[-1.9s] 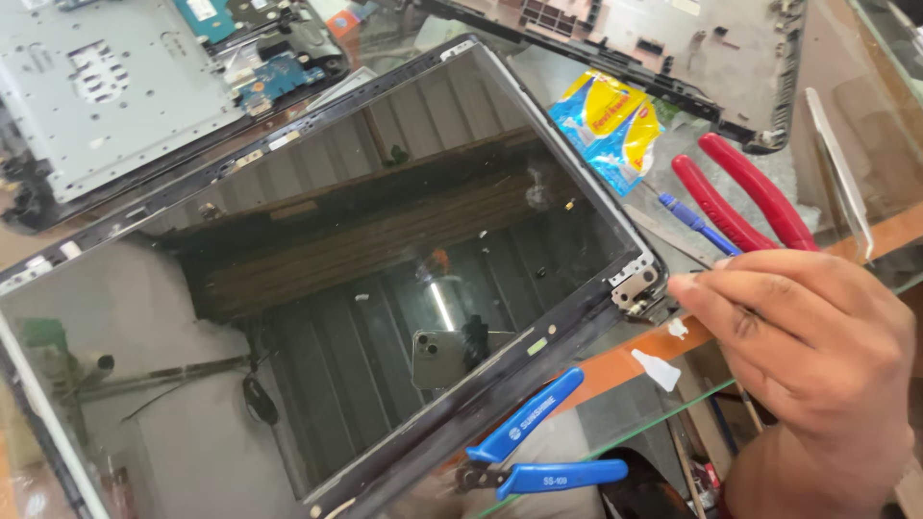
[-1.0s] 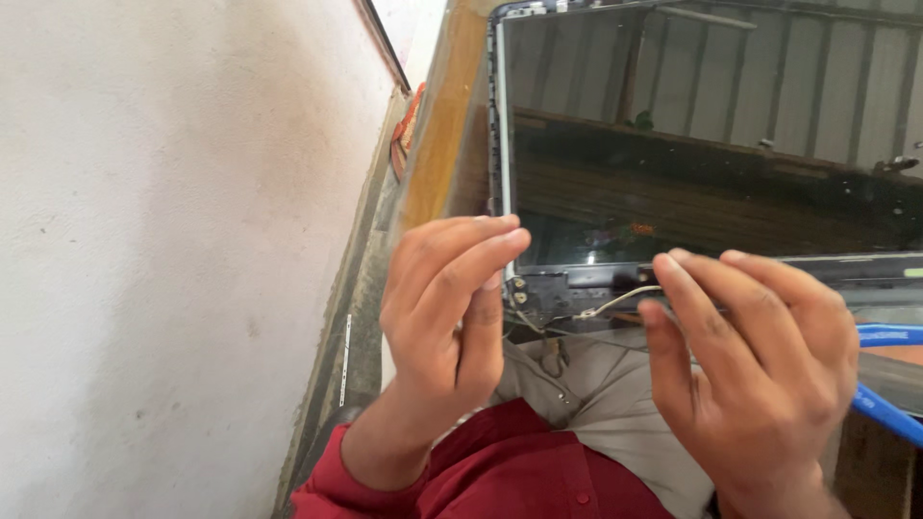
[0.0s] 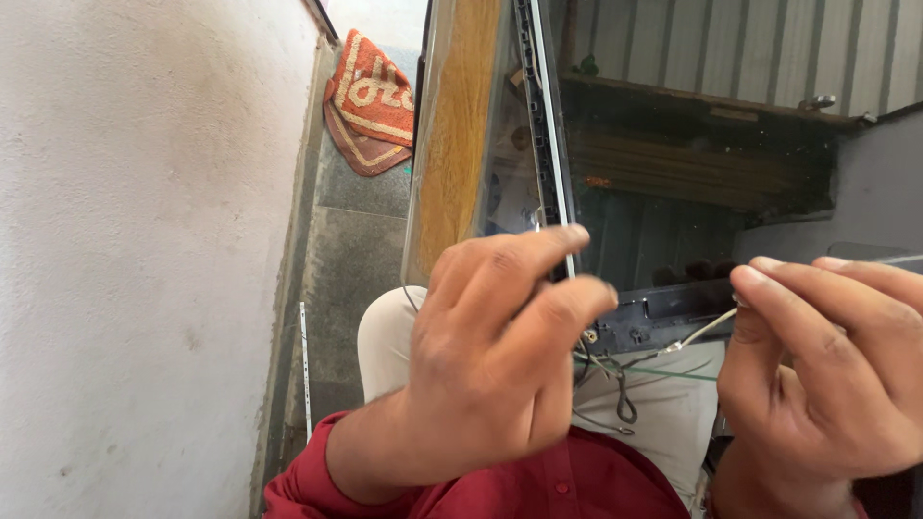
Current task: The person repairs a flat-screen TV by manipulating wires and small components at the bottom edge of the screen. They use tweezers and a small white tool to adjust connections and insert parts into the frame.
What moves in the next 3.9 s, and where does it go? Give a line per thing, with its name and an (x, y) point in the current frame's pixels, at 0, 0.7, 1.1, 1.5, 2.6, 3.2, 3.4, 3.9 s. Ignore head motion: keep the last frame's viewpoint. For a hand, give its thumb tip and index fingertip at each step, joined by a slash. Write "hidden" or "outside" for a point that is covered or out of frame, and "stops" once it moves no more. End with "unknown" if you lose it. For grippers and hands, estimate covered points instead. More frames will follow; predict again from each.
laptop screen panel: (764, 144) (718, 143) (801, 96) stops
left hand: (555, 312)/(602, 281) (546, 331)/(601, 269) (558, 329)/(600, 274) (624, 335)/(631, 324) (622, 325)/(627, 299) (612, 338)/(638, 299) (620, 330)/(650, 291) (619, 339)/(657, 288)
right hand: (759, 286)/(743, 278) (713, 316)/(727, 290) (740, 328)/(758, 325) (726, 317)/(760, 302) (709, 309)/(749, 276) (714, 295)/(745, 272) (717, 290)/(747, 267) (726, 267)/(753, 250)

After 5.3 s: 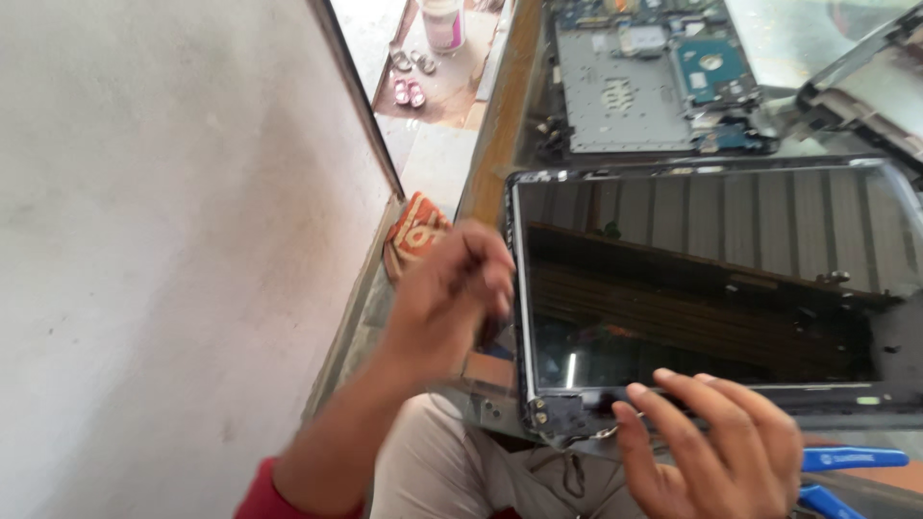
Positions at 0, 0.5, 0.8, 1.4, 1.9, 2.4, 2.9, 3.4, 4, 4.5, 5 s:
small brass threaded insert: hidden (533, 414) (608, 506) (607, 511) (614, 442) hidden hidden hidden hidden hidden hidden
left hand: (506, 272)/(506, 267) (523, 405)/(533, 420) (595, 509)/(585, 491) outside/(593, 493) (513, 416)/(516, 396) (515, 400)/(524, 374) (517, 402)/(523, 376) (514, 406)/(523, 380) (518, 423)/(526, 396) (595, 507)/(599, 504) (474, 503)/(477, 481)
right hand: (628, 405)/(642, 398) (645, 418)/(661, 414) (599, 499)/(625, 483) (596, 498)/(623, 490) (617, 446)/(628, 433) (610, 451)/(605, 420) (626, 467)/(609, 418) (631, 465)/(606, 418) (617, 457)/(602, 425) outside/(613, 509) outside

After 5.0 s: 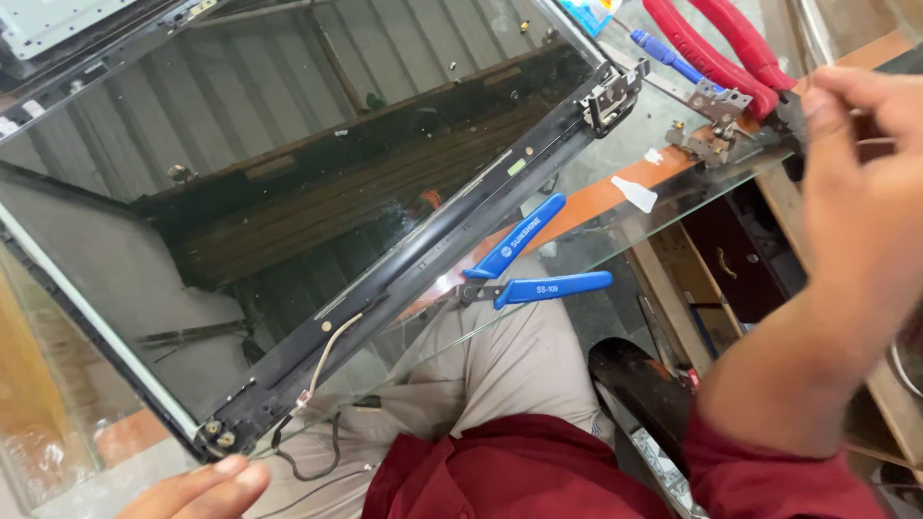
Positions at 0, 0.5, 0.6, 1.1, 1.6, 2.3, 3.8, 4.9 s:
pointed metal tweezers: (668, 89) (668, 89) (673, 89) (707, 43) (592, 374) (474, 325) (390, 406) (399, 408)
left hand: (283, 508)/(267, 488) (589, 493)/(568, 483) (636, 493)/(628, 481) (638, 470)/(643, 468) (568, 497)/(556, 491) outside (265, 460)/(278, 432) (247, 460)/(262, 458)
right hand: (803, 114)/(810, 89) (744, 130)/(766, 120) (754, 125)/(776, 121) (807, 87)/(813, 81) (652, 366)/(648, 360) (436, 378)/(427, 347) (415, 405)/(394, 378) (410, 416)/(395, 368)

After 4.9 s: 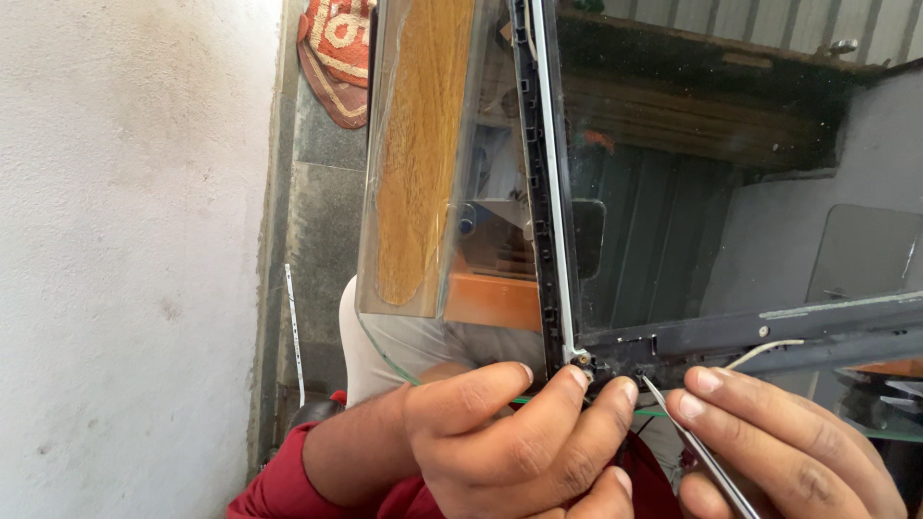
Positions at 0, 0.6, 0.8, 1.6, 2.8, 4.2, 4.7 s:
pointed metal tweezers: (707, 458) (711, 463) (724, 476) outside outside outside (670, 496)
left hand: (596, 441)/(607, 447) (582, 438)/(589, 449) (595, 482)/(604, 482) outside outside outside outside
right hand: (682, 457)/(693, 400) (689, 458)/(697, 405) (700, 472)/(707, 416) outside outside outside unknown

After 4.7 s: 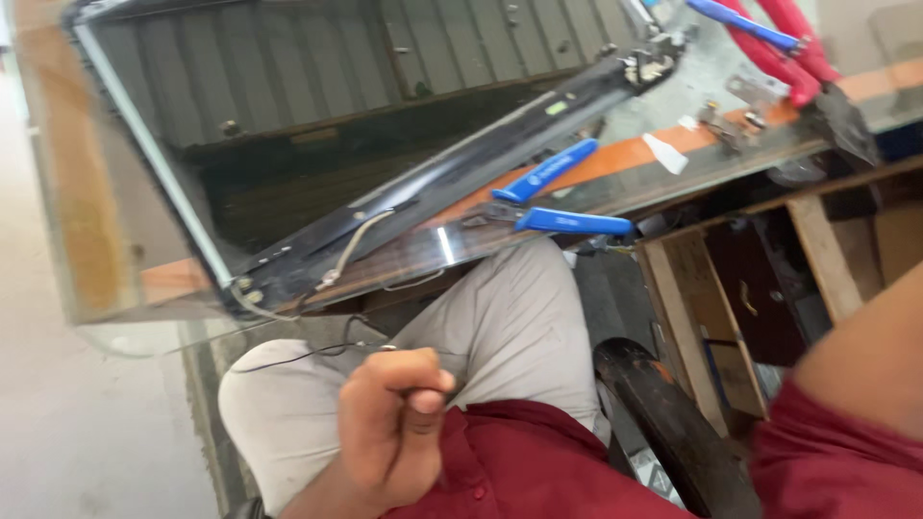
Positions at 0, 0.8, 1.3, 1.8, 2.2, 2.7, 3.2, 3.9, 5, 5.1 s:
pointed metal tweezers: (387, 349) (343, 388) (558, 269) (483, 264) (475, 277) (481, 286) (443, 278) (453, 264) stops
left hand: (434, 392)/(431, 375) (407, 410)/(395, 388) (267, 288)/(212, 285) (296, 256)/(269, 236) (297, 255)/(289, 233) (298, 253)/(281, 223) (285, 244)/(269, 215) (275, 261)/(265, 244) (272, 263)/(267, 244) (269, 230)/(261, 225)

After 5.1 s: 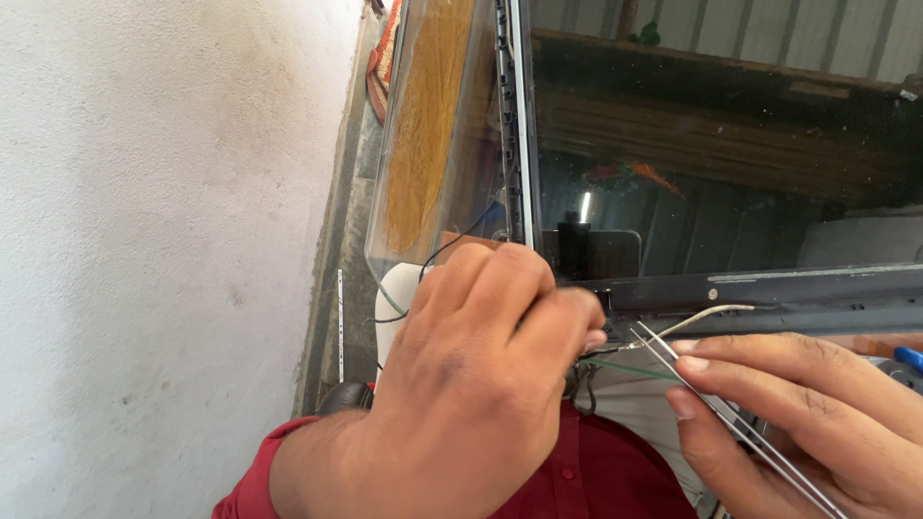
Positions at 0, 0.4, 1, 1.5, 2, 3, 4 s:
pointed metal tweezers: (743, 430) (736, 433) hidden hidden (550, 218) (590, 235) (578, 228)
white plastic glue nozzle: hidden hidden outside outside outside (614, 346) (637, 354)
left hand: (595, 322)/(591, 314) (541, 360)/(538, 349) (489, 408)/(473, 416) (372, 277)/(367, 286) (310, 261)/(303, 230) (462, 252)/(415, 240) (461, 263)/(427, 239)
right hand: (670, 399)/(688, 365) (661, 405)/(688, 371) outside outside (885, 451)/outside (639, 379)/(652, 351) (641, 385)/(653, 347)

